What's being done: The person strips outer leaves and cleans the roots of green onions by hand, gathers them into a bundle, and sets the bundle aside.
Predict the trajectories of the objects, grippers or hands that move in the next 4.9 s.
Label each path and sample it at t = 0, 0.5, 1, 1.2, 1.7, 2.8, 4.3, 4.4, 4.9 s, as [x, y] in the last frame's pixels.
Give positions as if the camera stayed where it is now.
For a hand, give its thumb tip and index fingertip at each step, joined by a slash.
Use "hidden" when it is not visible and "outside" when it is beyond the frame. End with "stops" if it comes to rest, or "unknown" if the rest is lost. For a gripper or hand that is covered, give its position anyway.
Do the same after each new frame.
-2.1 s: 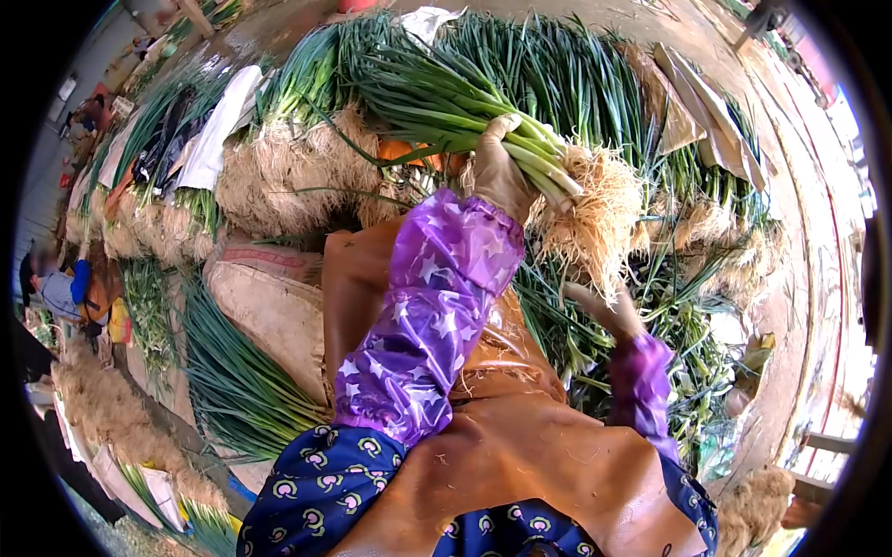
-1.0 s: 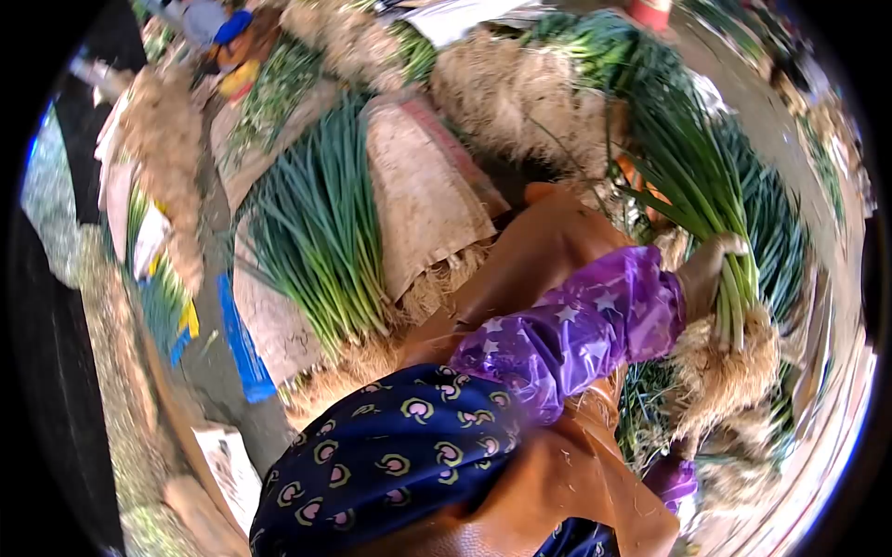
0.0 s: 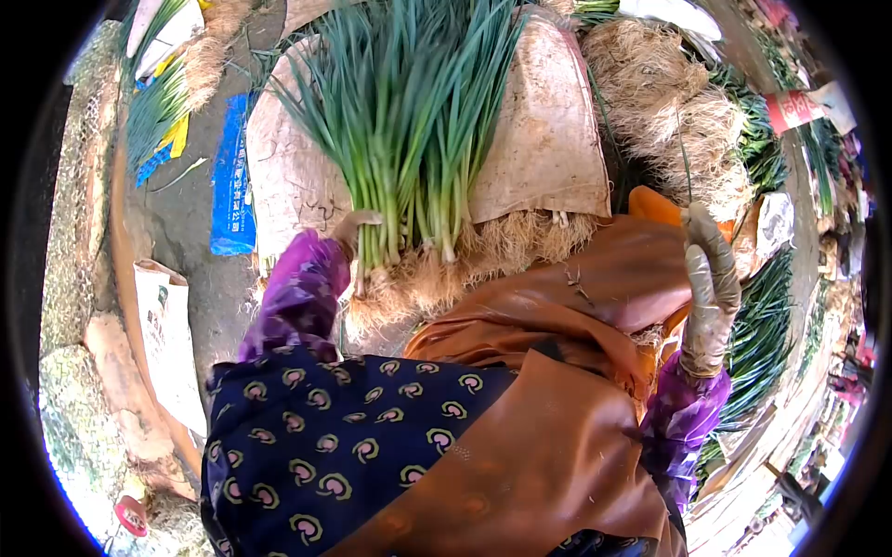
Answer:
large bundle of green onions: [387, 174] [700, 201] stops
small bunch of green onions: hidden hidden hidden [737, 297] [737, 297] [702, 297] [681, 278] [682, 283] [679, 287]
left hand: [377, 219]/[384, 212] [370, 151]/[354, 144] [397, 122]/[362, 118] [368, 130]/[328, 116] [469, 87]/[438, 64] [734, 340]/[726, 338] [715, 331]/[715, 331] [715, 337]/[716, 335] [706, 333]/[707, 325]
right hand: [698, 253]/[705, 217] [719, 326]/[721, 309] [688, 387]/[691, 381] [712, 377]/[709, 375] [753, 335]/[750, 333] [735, 354]/[731, 352] [727, 395]/[731, 388] [736, 384]/[737, 373] [753, 327]/[756, 323]

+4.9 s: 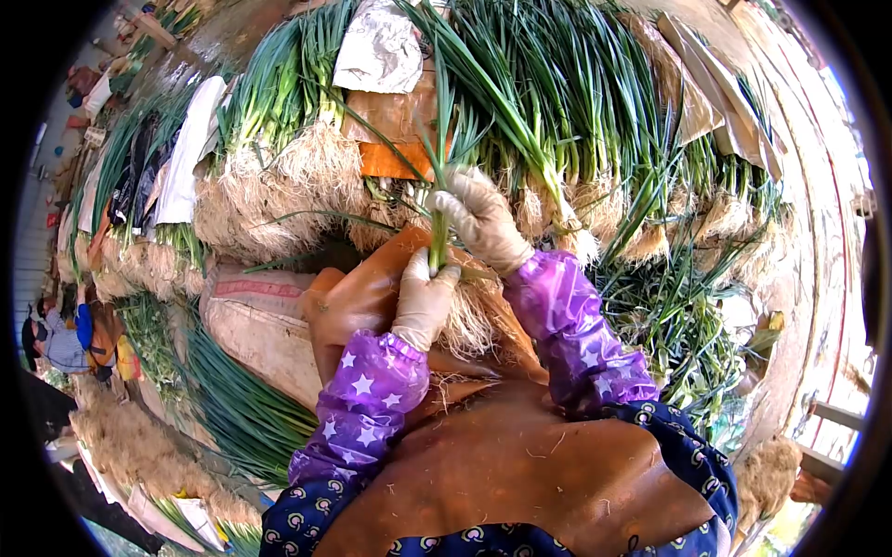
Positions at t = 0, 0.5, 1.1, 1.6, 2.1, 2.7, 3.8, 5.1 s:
small bunch of green onions: [439, 230] [444, 225] [453, 221] [442, 226] [453, 230] [460, 232] [432, 232] [450, 226]
green onion with roots: [537, 156] [537, 156] [537, 156] [537, 156] [537, 156] [537, 156] [537, 156] [471, 193]
left hand: [455, 265]/[451, 253] [473, 276]/[452, 249] [447, 260]/[464, 257] [432, 275]/[452, 268] [442, 277]/[475, 287] [464, 295]/[472, 266] [456, 277]/[468, 278] [469, 279]/[467, 248]
right hand: [439, 199]/[437, 188] [440, 212]/[447, 197] [560, 305]/[564, 277] [486, 222]/[485, 240] [450, 218]/[435, 215] [513, 292]/[510, 247] [479, 218]/[474, 219] [561, 284]/[558, 282]

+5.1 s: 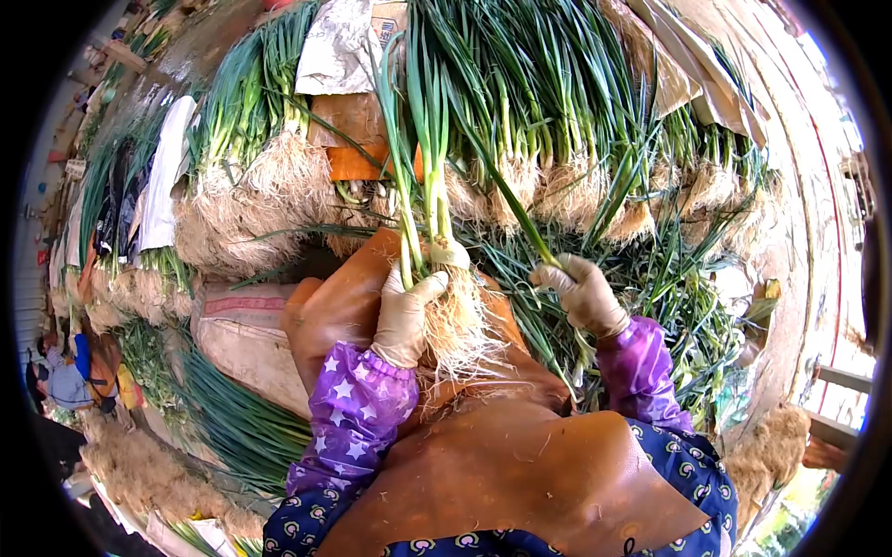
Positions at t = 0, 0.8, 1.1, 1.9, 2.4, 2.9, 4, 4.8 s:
small bunch of green onions: [425, 223] [433, 232] [408, 240] [408, 225] [410, 227] [411, 222] [422, 231] [407, 230]
green onion with roots: [438, 188] [444, 191] [458, 168] [507, 133] [516, 152] stops
left hand: [443, 278]/[438, 245] [447, 276]/[451, 254] [428, 292]/[432, 274] [418, 269]/[429, 255] [420, 264]/[429, 250] [399, 268]/[421, 255] [410, 291]/[445, 267] [397, 270]/[425, 266]
right hand: [541, 273]/[538, 271] [599, 302]/[598, 291] [469, 225]/[465, 222] [518, 166]/[538, 163] [465, 202]/[446, 209] [447, 292]/[427, 302] [480, 276]/[486, 244] [501, 324]/[503, 346]

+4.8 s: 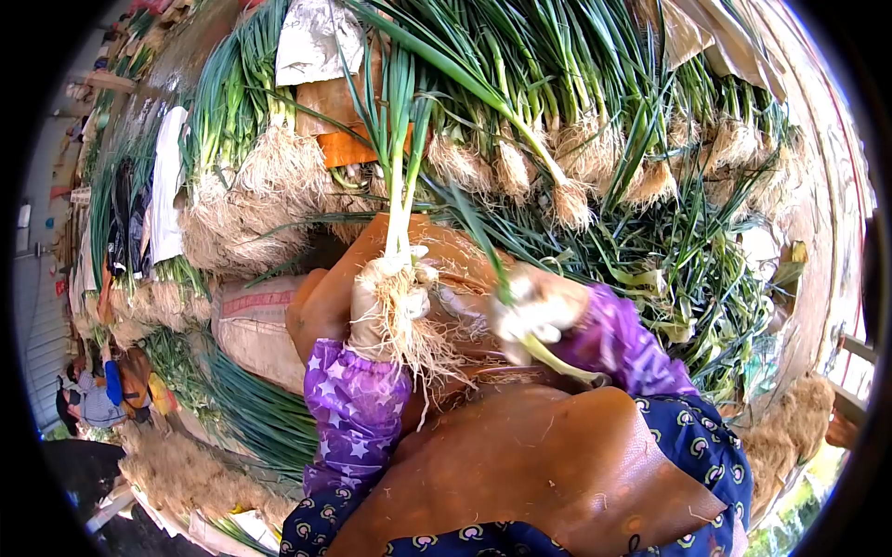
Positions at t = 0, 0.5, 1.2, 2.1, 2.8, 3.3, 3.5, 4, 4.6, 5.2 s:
small bunch of green onions: [399, 216] [412, 212] [452, 221] [417, 212] [390, 207] [400, 198] [327, 188] [361, 181] [362, 193] [417, 208]
green onion with roots: [513, 118] [513, 118] [513, 118] [426, 200] hidden hidden hidden hidden hidden hidden
green onion clump with roots: hidden hidden hidden hidden hidden hidden hidden [587, 54] [562, 64] [562, 64]
left hand: [391, 260]/[423, 251] [418, 276]/[438, 269] [459, 310]/[467, 283] [433, 288]/[445, 281] [403, 272]/[428, 244] [417, 268]/[432, 253] [357, 253]/[371, 215] [396, 249]/[406, 237] [401, 249]/[409, 236] [459, 276]/[465, 265]
right hand: [500, 318]/[505, 341] [412, 240]/[419, 255] [425, 216]/[419, 216] [502, 159]/[484, 164] [587, 292]/[594, 272] [467, 356]/[457, 355] [505, 166]/[531, 139] [632, 114]/[638, 88] [499, 104]/[495, 110] [454, 206]/[442, 199]

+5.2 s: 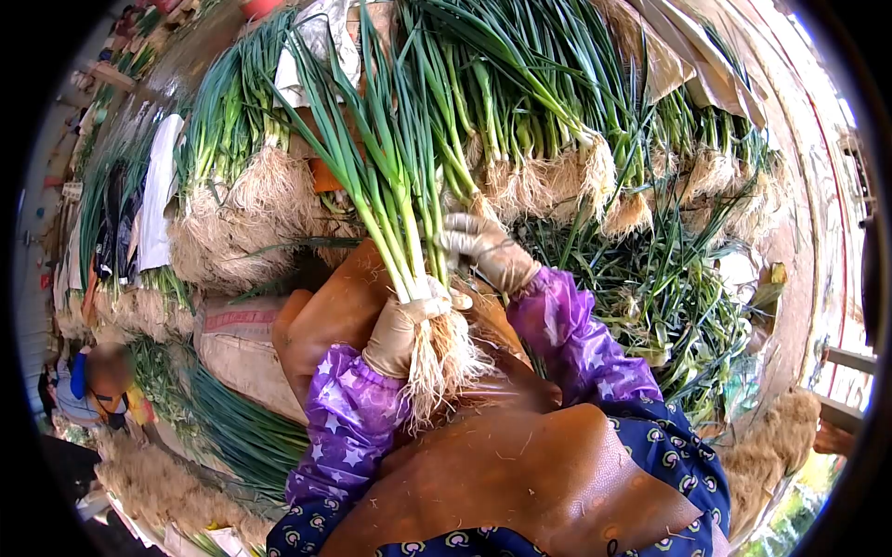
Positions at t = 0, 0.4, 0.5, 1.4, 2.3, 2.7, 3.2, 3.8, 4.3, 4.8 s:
small bunch of green onions: [404, 237] [396, 237] [394, 236] [371, 235] [385, 237] [386, 243] [369, 234] [374, 233] [374, 232] [330, 227]
left hand: [441, 302]/[447, 292] [435, 301]/[440, 294] [426, 293]/[432, 286] [401, 273]/[409, 266] [419, 295]/[425, 280] [413, 291]/[422, 275] [393, 292]/[409, 272] [404, 296]/[414, 270] [406, 302]/[417, 283] [352, 300]/[363, 273]
right hand: [438, 236]/[427, 228] [432, 180]/[432, 184] [446, 183]/[435, 187] [470, 252]/[462, 256] [409, 235]/[410, 237] [422, 222]/[409, 232] [465, 291]/[477, 298] [485, 236]/[498, 224] [442, 41]/[429, 50] [634, 329]/[638, 319]

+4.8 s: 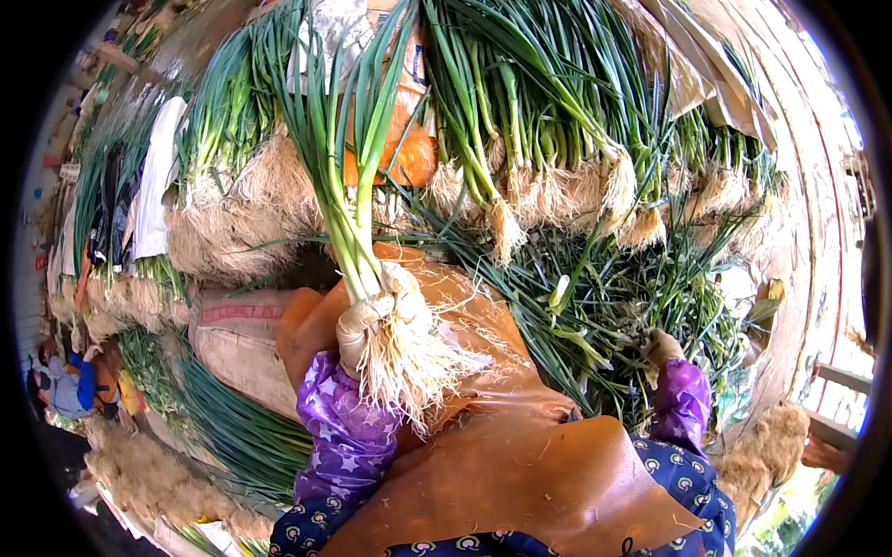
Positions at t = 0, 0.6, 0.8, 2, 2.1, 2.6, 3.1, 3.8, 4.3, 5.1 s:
small bunch of green onions: [351, 230] [390, 236] [407, 232] [390, 234] [391, 235] [411, 238] [395, 233] [403, 234] [451, 205] [433, 212]
green onion clump with roots: [574, 111] [574, 111] [574, 111] [574, 111] [574, 111] [574, 111] [574, 111] [574, 111] [577, 102] [459, 186]
left hand: [373, 310]/[385, 281] [423, 300]/[434, 268] [421, 299]/[429, 272] [401, 282]/[408, 258] [396, 283]/[419, 257] [427, 294]/[430, 278] [415, 286]/[424, 266] [428, 301]/[433, 285] [467, 281]/[483, 262] [445, 280]/[475, 264]
right hand: [638, 341]/[642, 330] [500, 217]/[501, 221] [484, 301]/[465, 279] [517, 237]/[517, 268] [534, 230]/[515, 251] [455, 210]/[456, 213] [568, 344]/[562, 348] [503, 209]/[494, 212] [590, 127]/[603, 120] [651, 240]/[636, 248]

